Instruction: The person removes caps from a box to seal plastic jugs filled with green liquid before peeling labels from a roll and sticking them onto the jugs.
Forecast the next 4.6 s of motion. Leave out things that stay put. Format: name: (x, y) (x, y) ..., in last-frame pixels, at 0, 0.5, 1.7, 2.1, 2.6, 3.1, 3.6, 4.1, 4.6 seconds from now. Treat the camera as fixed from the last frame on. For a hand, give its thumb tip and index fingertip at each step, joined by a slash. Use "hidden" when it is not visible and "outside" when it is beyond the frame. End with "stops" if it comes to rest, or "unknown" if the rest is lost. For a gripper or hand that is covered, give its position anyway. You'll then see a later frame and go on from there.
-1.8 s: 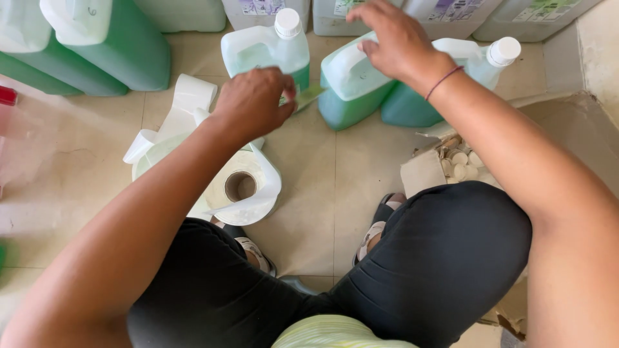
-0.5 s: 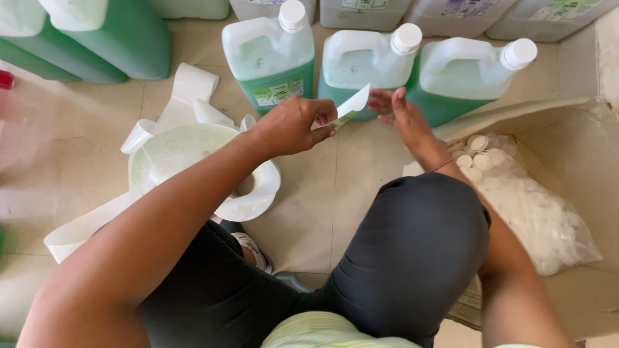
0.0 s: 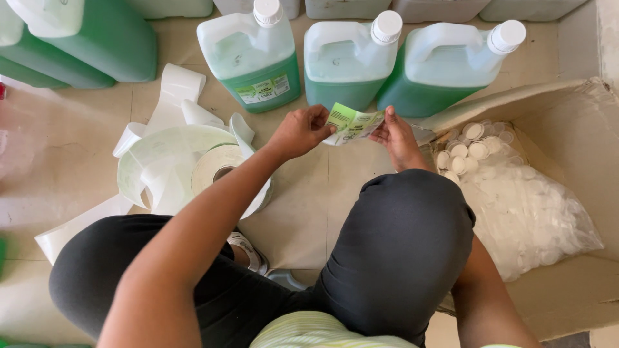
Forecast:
green and white sticker label: (353, 124) (352, 112) (349, 99) (351, 99) (350, 97) (357, 94) (359, 93) (362, 93) (356, 93)
left hand: (334, 130)/(322, 126) (327, 118)/(321, 116) (326, 104)/(321, 103) (328, 100)/(320, 104) (323, 112)/(325, 109) (332, 111)/(340, 106) (337, 115)/(345, 109) (343, 116)/(353, 109) (342, 118)/(354, 109)
right hand: (392, 108)/(372, 116) (373, 116)/(374, 116) (369, 115)/(371, 115) (369, 115)/(370, 115) (368, 114)/(370, 112) (370, 113)/(371, 107) (371, 113)/(371, 105) (374, 114)/(373, 106) (379, 114)/(382, 106)

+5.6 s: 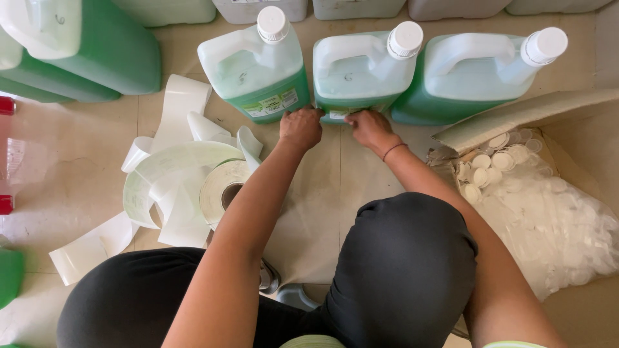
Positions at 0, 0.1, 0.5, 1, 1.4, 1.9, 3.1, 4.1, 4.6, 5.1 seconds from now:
plastic jug of green liquid: (362, 75) (362, 75) (362, 75) (362, 75) (362, 75) (361, 68) (342, 97) stops
plastic jug of green liquid: (468, 77) (468, 77) (468, 77) (468, 77) (464, 80) (457, 88) (447, 98) stops
green and white sticker label: hidden hidden hidden hidden hidden hidden hidden (175, 190) (206, 161) (213, 146)
label roll with trailing backing strip: (233, 196) (233, 196) (233, 196) (233, 196) (233, 196) (233, 196) (233, 196) (227, 213) (222, 222) (213, 233)
left hand: (313, 126)/(323, 115) (314, 127)/(323, 115) (310, 123)/(320, 111) (323, 100)/(331, 74) (340, 81)/(334, 39) (344, 24)/(358, 10) (174, 182)/(173, 161) (181, 191)/(180, 165) (188, 179)/(190, 145) (205, 165)/(196, 110)
right hand: (352, 122)/(345, 120) (340, 122)/(334, 120) (335, 116)/(327, 112) (453, 54)/(467, 21) (439, 26)/(457, 37) (446, 14)/(455, 28) (238, 125)/(249, 111) (288, 69)/(284, 65) unknown

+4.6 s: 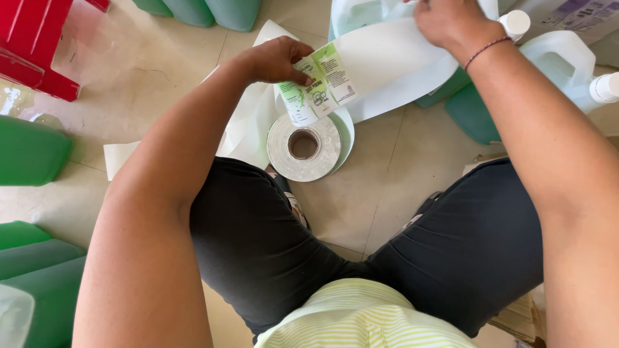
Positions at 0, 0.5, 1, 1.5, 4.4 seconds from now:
green and white sticker label: (327, 77) (359, 55) (368, 52) (365, 50) (526, 46)
left hand: (310, 86)/(317, 61) (341, 72)/(353, 23) (352, 68)/(363, 4) (345, 61)/(362, 1) (472, 31)/(466, 12)

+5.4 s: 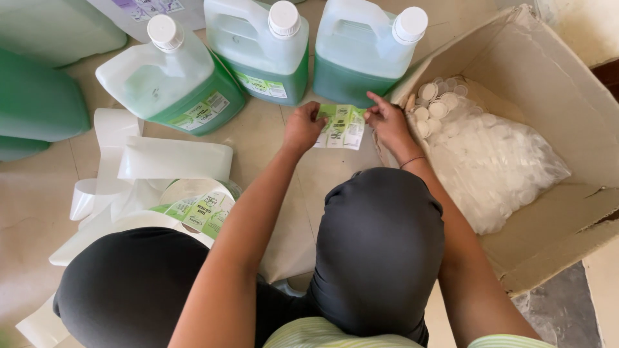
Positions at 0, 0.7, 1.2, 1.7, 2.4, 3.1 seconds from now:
green and white sticker label: (339, 127) (346, 105) (349, 99) (350, 97) (353, 92) (353, 90)
left hand: (326, 120)/(320, 112) (325, 98)/(320, 88) (328, 91)/(323, 89) (329, 85)/(324, 86) (334, 82)/(322, 81) (336, 96)/(335, 84)
right hand: (367, 115)/(368, 95) (376, 106)/(374, 100) stops

